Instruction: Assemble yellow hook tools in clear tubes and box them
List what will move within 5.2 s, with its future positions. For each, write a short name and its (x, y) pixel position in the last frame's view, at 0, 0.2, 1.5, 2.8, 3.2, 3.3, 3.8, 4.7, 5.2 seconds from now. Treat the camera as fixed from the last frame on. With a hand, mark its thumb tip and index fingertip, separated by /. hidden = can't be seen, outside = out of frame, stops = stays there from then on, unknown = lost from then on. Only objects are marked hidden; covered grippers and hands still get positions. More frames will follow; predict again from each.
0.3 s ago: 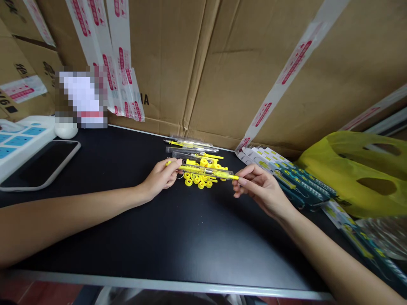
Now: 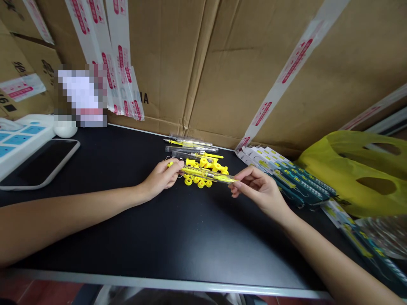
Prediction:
clear tube with yellow rod and spring: (200, 173) (201, 174) (200, 161) (200, 163) (201, 165) (201, 165) (201, 169) (203, 171) (203, 173)
yellow flanged sleeve plug: hidden hidden hidden (246, 167) (245, 170) (244, 170) (240, 174) (239, 178) (237, 181)
left hand: (186, 163)/(178, 171) (187, 164)/(178, 173) (178, 154)/(180, 169) (178, 155)/(179, 169) (179, 156)/(180, 170) (179, 156)/(180, 170) (182, 158)/(180, 172) (183, 158)/(182, 174) (185, 160)/(183, 175)
right hand: (235, 183)/(238, 182) (233, 184)/(239, 183) (234, 175)/(233, 172) (249, 173)/(249, 164) (249, 176)/(249, 167) (248, 176)/(249, 167) (243, 181)/(244, 171) (240, 185)/(243, 175) (243, 178)/(242, 183)

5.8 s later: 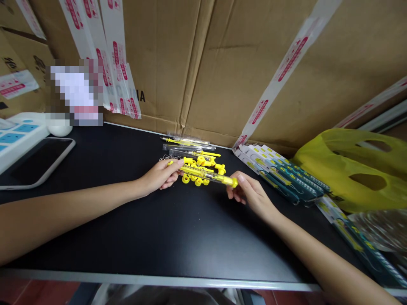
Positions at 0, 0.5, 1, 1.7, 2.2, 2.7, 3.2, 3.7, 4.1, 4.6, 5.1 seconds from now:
clear tube with yellow rod and spring: (200, 173) (199, 172) (200, 172) (200, 173) (200, 173) (196, 163) (195, 159) (196, 163) (196, 165) (197, 166) (197, 168)
yellow flanged sleeve plug: (231, 181) (230, 179) (229, 180) (228, 181) (229, 181) (227, 166) (225, 161) (227, 167) (228, 171) (228, 173) (228, 176)
small yellow round end cap: (206, 181) (206, 181) (206, 181) (206, 181) (206, 181) (206, 181) (206, 181) (206, 181) (211, 186) (240, 176) (238, 177)
left hand: (183, 161)/(181, 175) (185, 163)/(179, 174) (186, 164)/(177, 172) (188, 166)/(179, 173) (185, 162)/(176, 173) (180, 153)/(172, 166) (176, 150)/(172, 164) (179, 152)/(172, 166) (179, 154)/(172, 167) stops
right hand: (236, 176)/(232, 188) (236, 179)/(233, 188) (235, 178)/(232, 190) (234, 179)/(231, 190) (236, 180)/(232, 191) (240, 175)/(234, 178) (222, 186)/(218, 179) (211, 187)/(209, 182) (213, 191)/(214, 188) (240, 177)/(238, 176) (236, 181)/(238, 177)

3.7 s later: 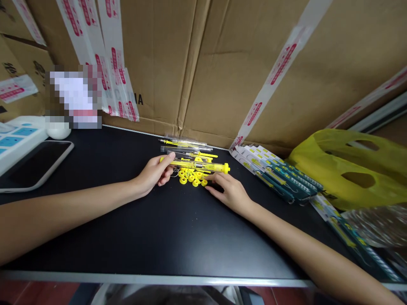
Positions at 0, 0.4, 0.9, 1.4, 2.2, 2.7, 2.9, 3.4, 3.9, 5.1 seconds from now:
yellow flanged sleeve plug: (223, 168) (224, 171) (224, 173) (224, 176) (224, 177) (224, 178) (224, 179) stops
small yellow round end cap: (204, 182) (208, 186) (235, 175) (233, 177) (231, 180) (230, 180) (230, 181) (230, 181) stops
right hand: (208, 188)/(206, 182) (210, 192)/(211, 189) (235, 177)/(234, 176) (231, 181)/(234, 177) (229, 185)/(232, 178) (230, 181)/(229, 181) (228, 182)/(230, 184) (229, 183)/(229, 186) (230, 182)/(229, 187) (228, 183)/(228, 191)

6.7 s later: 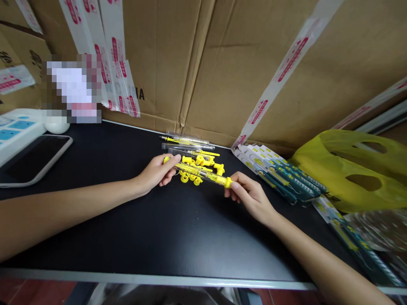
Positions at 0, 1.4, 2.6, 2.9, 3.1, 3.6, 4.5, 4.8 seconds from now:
yellow flanged sleeve plug: (225, 181) (225, 182) (228, 182) (227, 183) (227, 184) (224, 194) (224, 187) (223, 188)
small yellow round end cap: (232, 183) (233, 185) (235, 185) (235, 186) (234, 186) (231, 199) (231, 190) (230, 192)
left hand: (181, 157)/(173, 169) (181, 157)/(172, 169) (185, 165)/(177, 173) (184, 166)/(178, 171) (184, 167)/(178, 171) (183, 160)/(176, 172) stops
right hand: (231, 183)/(230, 191) (224, 192)/(227, 179) (226, 189)/(228, 181) (225, 191)/(228, 183) (224, 191)/(227, 183) (236, 181)/(228, 179) (224, 191)/(225, 185) (220, 194)/(224, 187)

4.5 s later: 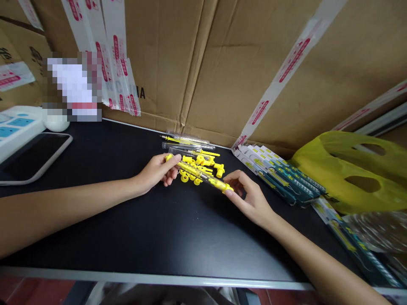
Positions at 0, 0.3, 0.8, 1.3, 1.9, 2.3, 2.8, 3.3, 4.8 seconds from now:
clear tube with yellow rod and spring: (197, 173) (197, 173) (198, 172) (198, 173) (207, 177) stops
yellow flanged sleeve plug: (225, 187) (224, 188) (226, 184) (225, 184) (236, 174) (236, 177) (239, 173) (238, 173) (237, 177)
small yellow round end cap: (231, 191) (230, 192) (233, 187) (232, 188) (245, 174) (245, 177) (247, 173) (246, 172) (243, 177)
left hand: (181, 156)/(177, 168) (182, 158)/(176, 168) (184, 161)/(176, 169) (184, 163)/(175, 170) (190, 182)/(181, 184) (189, 188)/(180, 186) (191, 183)/(181, 185) stops
right hand: (224, 191)/(225, 185) (220, 194)/(224, 187) (224, 190)/(227, 186) (223, 190)/(226, 187) (237, 179)/(236, 171) (238, 183)/(237, 175) (241, 179)/(238, 168) (246, 172)/(245, 175) (244, 173)/(241, 181)

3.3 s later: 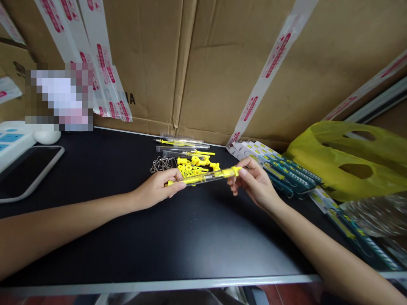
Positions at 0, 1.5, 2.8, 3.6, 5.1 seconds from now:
clear tube with yellow rod and spring: (203, 177) (202, 179) (196, 173) stops
yellow flanged sleeve plug: (232, 172) (231, 176) (226, 178) stops
small yellow round end cap: (240, 170) (238, 174) (233, 179) stops
left hand: (186, 184)/(177, 189) (186, 183)/(177, 188) (175, 164)/(173, 178) (175, 165)/(173, 177) (177, 168)/(171, 173)
right hand: (239, 170)/(240, 172) (238, 171)/(236, 179) (232, 174)/(234, 188) (231, 174)/(233, 187) (224, 186)/(226, 178)

